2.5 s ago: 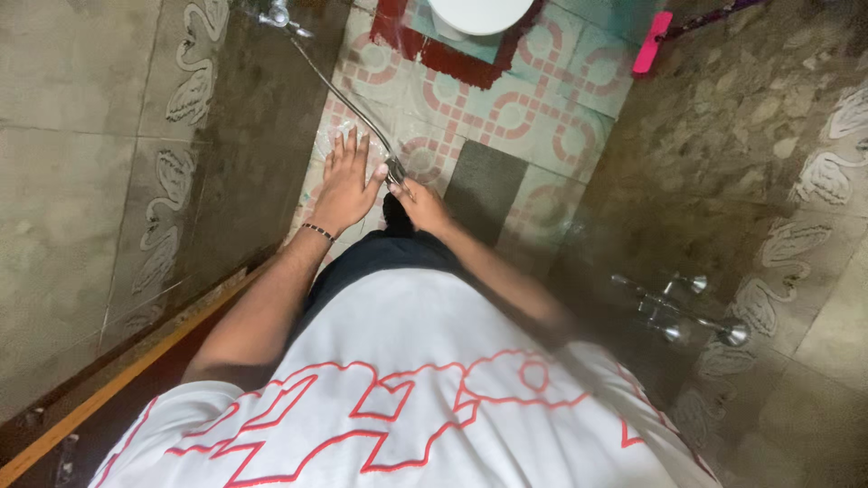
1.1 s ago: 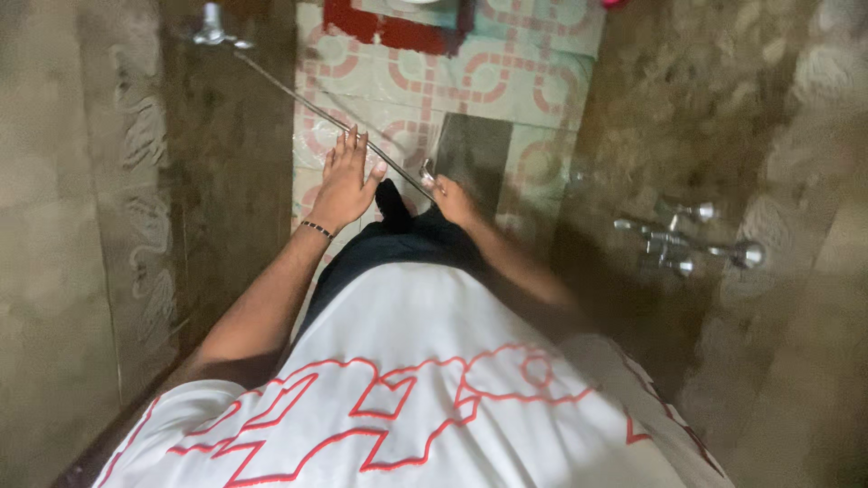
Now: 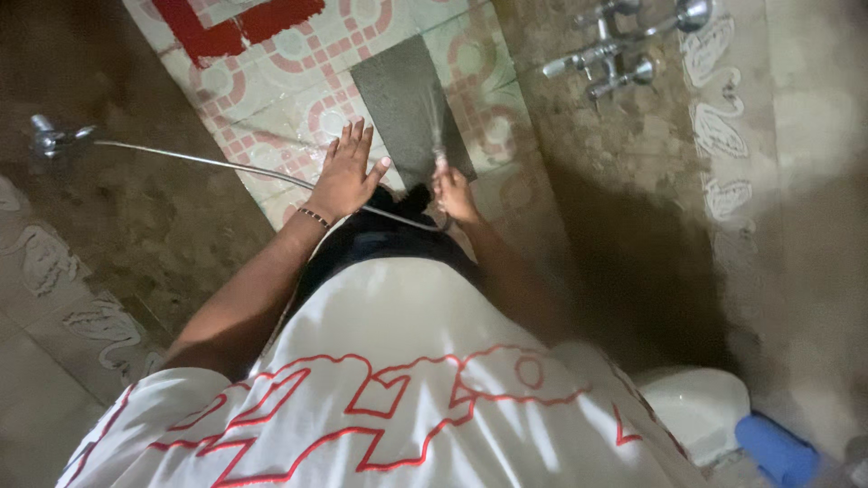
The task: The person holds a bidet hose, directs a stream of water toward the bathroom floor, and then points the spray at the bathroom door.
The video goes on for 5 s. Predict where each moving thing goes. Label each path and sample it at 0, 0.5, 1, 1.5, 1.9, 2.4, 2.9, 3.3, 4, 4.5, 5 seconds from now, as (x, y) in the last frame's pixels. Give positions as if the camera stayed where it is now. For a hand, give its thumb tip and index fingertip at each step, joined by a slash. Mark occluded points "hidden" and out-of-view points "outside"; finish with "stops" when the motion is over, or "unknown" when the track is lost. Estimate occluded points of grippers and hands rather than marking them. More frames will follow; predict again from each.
chrome bidet sprayer with hose: (441, 167) (541, 190) (553, 226) (582, 250) (551, 259) (548, 273) (523, 286) (515, 290) (515, 251) (545, 237) (520, 266)
left hand: (386, 163)/(367, 126) (466, 169)/(450, 133) (478, 184)/(467, 149) (458, 183)/(450, 152) (451, 193)/(447, 160) (449, 199)/(444, 165) (441, 193)/(441, 160) (438, 194)/(440, 159) (423, 183)/(420, 146) (420, 179)/(414, 141) (416, 181)/(411, 145)
right hand: (440, 168)/(433, 179) (556, 184)/(532, 180) (569, 224)/(552, 219) (584, 248)/(580, 243) (560, 256)/(552, 252) (555, 283)/(544, 275) (532, 298)/(523, 290) (525, 298)/(515, 292) (528, 250)/(516, 248) (552, 228)/(546, 227) (528, 259)/(523, 257)

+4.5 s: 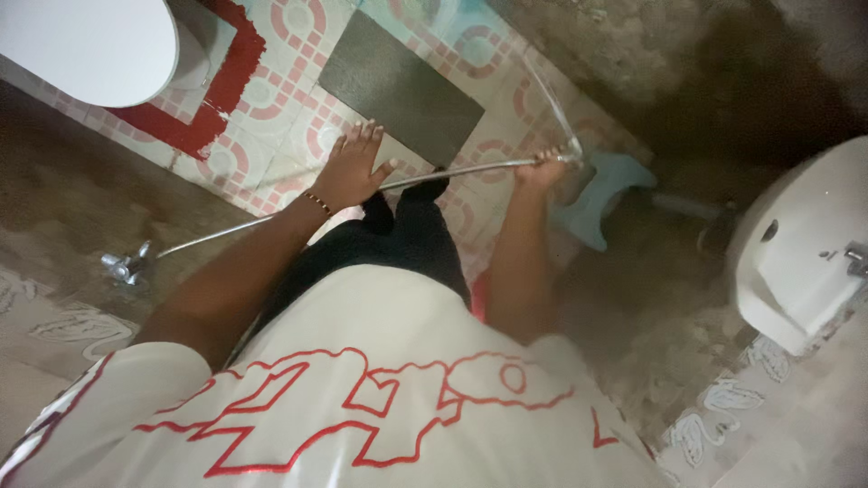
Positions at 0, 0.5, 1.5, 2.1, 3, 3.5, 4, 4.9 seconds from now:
chrome bidet sprayer with hose: (564, 159) (550, 199) (521, 180) (532, 129) (389, 62) (417, 79) (464, 95) (484, 107)
left hand: (396, 163)/(379, 126) (394, 166)/(378, 131) (392, 165)/(379, 130) (403, 132)/(384, 96) (399, 68)/(394, 71) (425, 94)/(409, 88) (471, 87)/(469, 71) (487, 116)/(483, 104)
right hand: (570, 146)/(562, 148) (556, 188)/(549, 189) (533, 169)/(519, 176) (545, 113)/(530, 116) (395, 71)/(393, 81) (422, 48)/(424, 9) (431, 50)/(436, 11) (452, 55)/(458, 18)

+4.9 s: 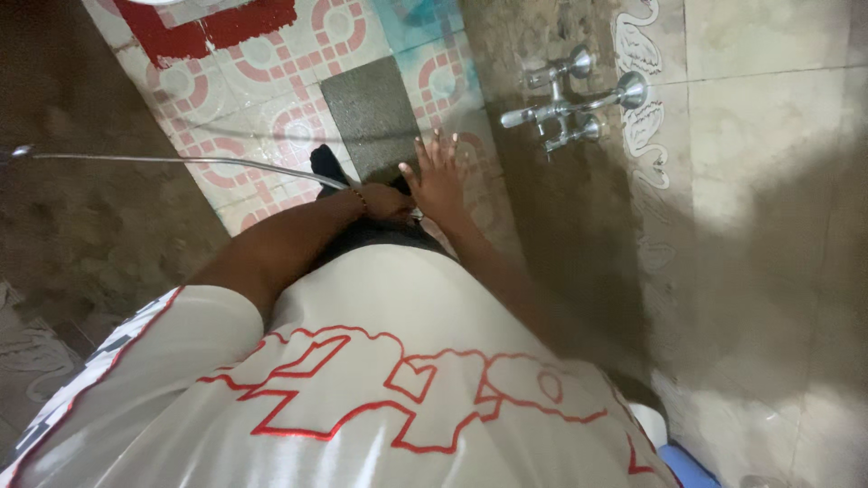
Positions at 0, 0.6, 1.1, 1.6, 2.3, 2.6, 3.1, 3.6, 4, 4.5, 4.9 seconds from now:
chrome bidet sprayer with hose: (412, 214) (411, 223) (381, 203) (380, 203) (324, 186) (279, 200) (233, 213) (268, 167) (298, 150) (230, 191) (239, 191)
left hand: (411, 224)/(414, 209) (410, 230)/(405, 222) (385, 215)/(373, 204) (378, 217)/(371, 207) (325, 197)/(317, 189) (285, 211)/(277, 206) (241, 225)/(231, 219) (273, 184)/(266, 174) (300, 162)/(290, 149) (230, 202)/(228, 190) (244, 205)/(238, 190)
right hand: (402, 168)/(420, 139) (404, 174)/(424, 145) (401, 167)/(419, 137) (398, 153)/(418, 125) (388, 156)/(408, 128) (370, 153)/(388, 124) (314, 155)/(333, 117) (254, 134)/(271, 93) (257, 127)/(272, 88) (285, 131)/(302, 96) (290, 136)/(305, 100)

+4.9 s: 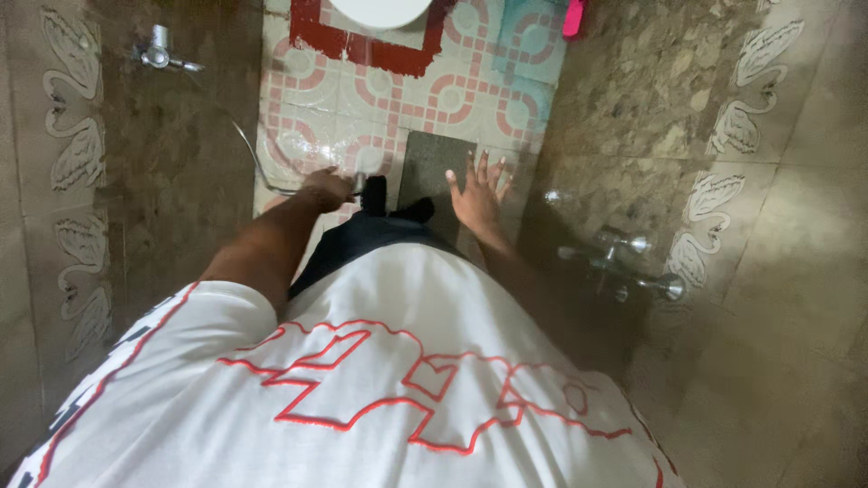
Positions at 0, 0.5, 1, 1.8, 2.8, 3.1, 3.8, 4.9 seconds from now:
chrome bidet sprayer with hose: (355, 186) (341, 183) (316, 170) (312, 148) (360, 147) (410, 190) (443, 209) (465, 230)
left hand: (354, 201)/(352, 183) (341, 196)/(339, 182) (316, 184)/(303, 176) (313, 162)/(298, 153) (356, 162)/(347, 152) (405, 203)/(397, 193) (440, 220)/(429, 208) (461, 241)/(460, 230)
right hand: (449, 176)/(471, 155) (448, 179)/(470, 158) (438, 180)/(459, 157) (441, 180)/(462, 157) (444, 179)/(465, 161) (460, 183)/(480, 162) (492, 204)/(513, 190) (504, 213)/(525, 200)

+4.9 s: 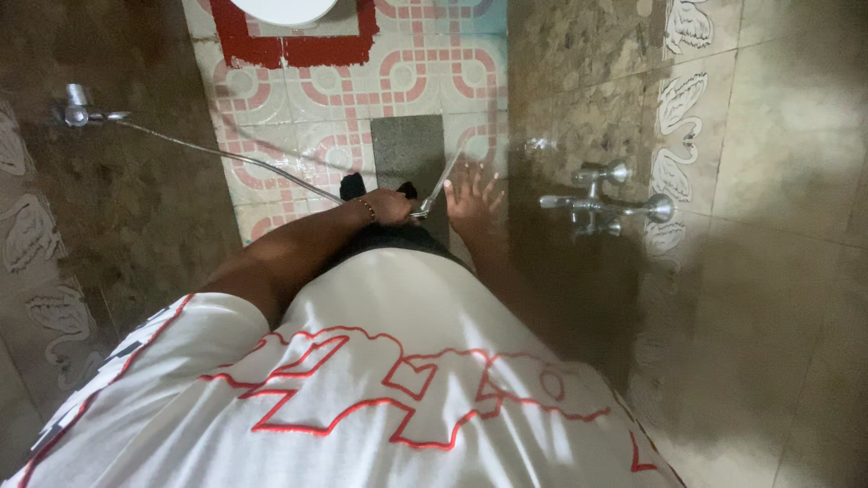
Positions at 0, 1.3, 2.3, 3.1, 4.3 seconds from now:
chrome bidet sprayer with hose: (419, 211) (313, 202) outside outside outside
left hand: (416, 224)/(415, 213) (321, 223)/(312, 212) outside outside outside
right hand: (448, 184)/(469, 164) (357, 180)/(368, 140) outside outside outside

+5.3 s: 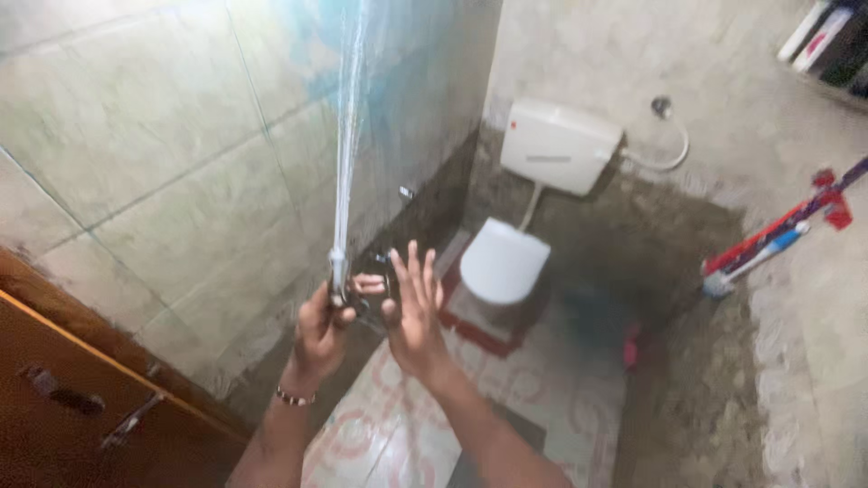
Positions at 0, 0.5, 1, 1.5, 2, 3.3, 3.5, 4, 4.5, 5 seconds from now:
chrome bidet sprayer with hose: (338, 281) (344, 276) (339, 254) (355, 291) (353, 300) (348, 263) (339, 252) (330, 254) (323, 253) (315, 227)
left hand: (351, 309)/(361, 281) (359, 308)/(366, 278) (352, 293)/(364, 254) (363, 316)/(375, 292) (360, 323)/(371, 309) (350, 294)/(365, 275) (343, 286)/(358, 264) (336, 288)/(350, 266) (331, 283)/(344, 262) (327, 267)/(338, 239)
right hand: (389, 306)/(395, 252) (385, 323)/(393, 269) (403, 326)/(423, 273) (404, 336)/(426, 290) (404, 341)/(426, 295) (408, 314)/(429, 271) (407, 315)/(428, 272) (408, 300)/(432, 253) (398, 288)/(421, 243) (401, 293)/(421, 248)

